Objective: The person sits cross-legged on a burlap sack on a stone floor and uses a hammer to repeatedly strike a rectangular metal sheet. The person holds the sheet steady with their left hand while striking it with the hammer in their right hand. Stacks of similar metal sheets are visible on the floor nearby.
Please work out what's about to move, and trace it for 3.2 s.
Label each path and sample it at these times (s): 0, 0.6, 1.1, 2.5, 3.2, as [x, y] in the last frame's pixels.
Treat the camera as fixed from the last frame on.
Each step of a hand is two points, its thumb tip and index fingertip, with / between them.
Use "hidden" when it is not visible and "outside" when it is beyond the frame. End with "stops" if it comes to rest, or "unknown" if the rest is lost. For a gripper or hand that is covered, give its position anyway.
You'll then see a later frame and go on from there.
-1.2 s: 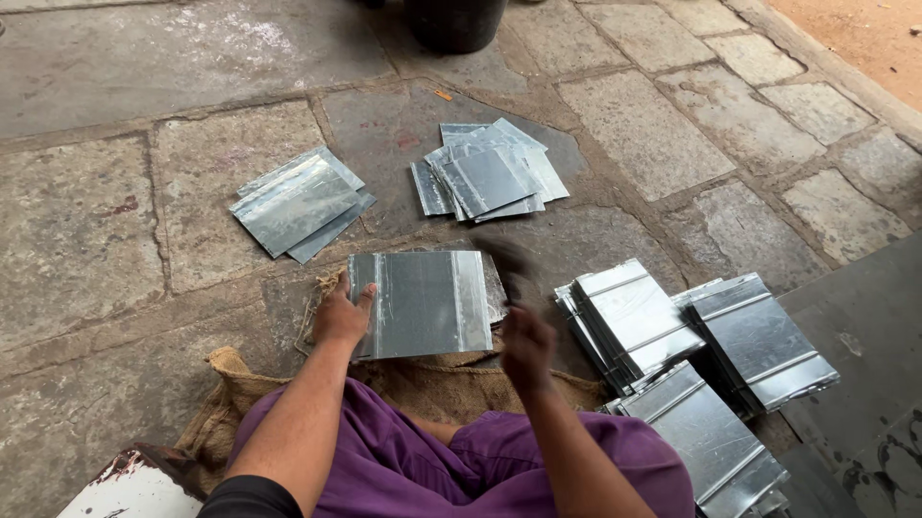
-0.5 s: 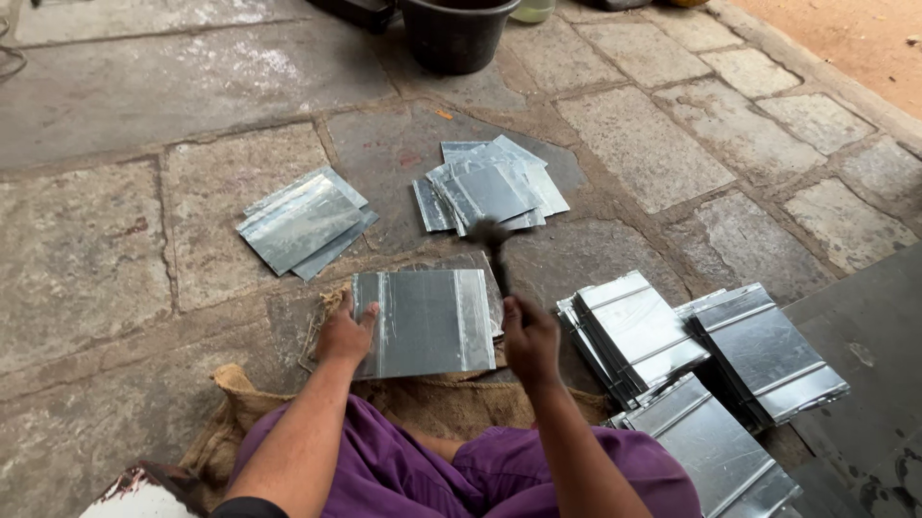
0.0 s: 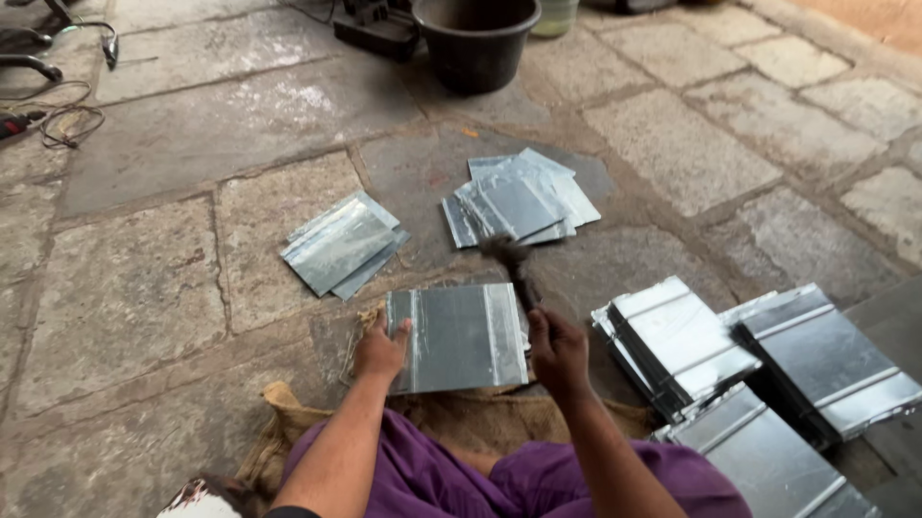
hammer: [517, 275] [546, 266] [516, 284] [539, 316] [541, 341]
rectangular metal sheet: [457, 337] [454, 333] [453, 332] [444, 315] [428, 306]
left hand: [409, 323]/[379, 308] [405, 321]/[377, 311] [407, 314]/[375, 304] [391, 305]/[367, 311] [367, 292]/[370, 303]
right hand: [534, 318]/[528, 328] [550, 309]/[537, 320] [524, 315]/[516, 323] [545, 350]/[539, 358] [544, 371]/[548, 371]

